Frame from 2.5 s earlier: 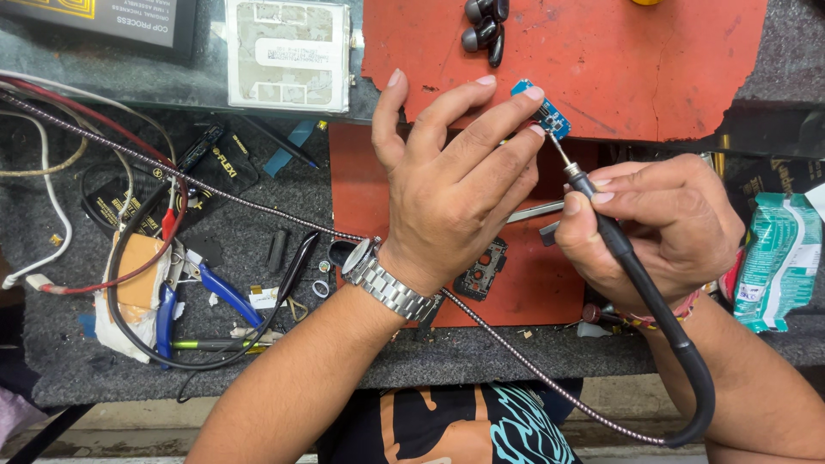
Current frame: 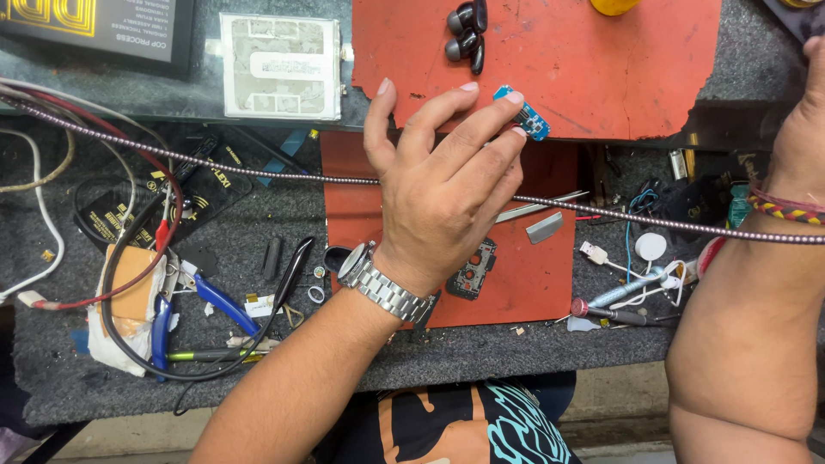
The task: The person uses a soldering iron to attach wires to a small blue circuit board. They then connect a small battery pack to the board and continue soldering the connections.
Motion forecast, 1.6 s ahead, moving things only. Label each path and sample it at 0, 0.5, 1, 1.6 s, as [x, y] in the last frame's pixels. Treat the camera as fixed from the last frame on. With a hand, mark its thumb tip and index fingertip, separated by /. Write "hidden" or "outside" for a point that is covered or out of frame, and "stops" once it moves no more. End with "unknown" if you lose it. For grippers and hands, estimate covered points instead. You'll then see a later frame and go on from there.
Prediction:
right hand: outside/[800, 18] [806, 41]/[782, 24] [802, 41]/[773, 26] [795, 50]/[770, 39]

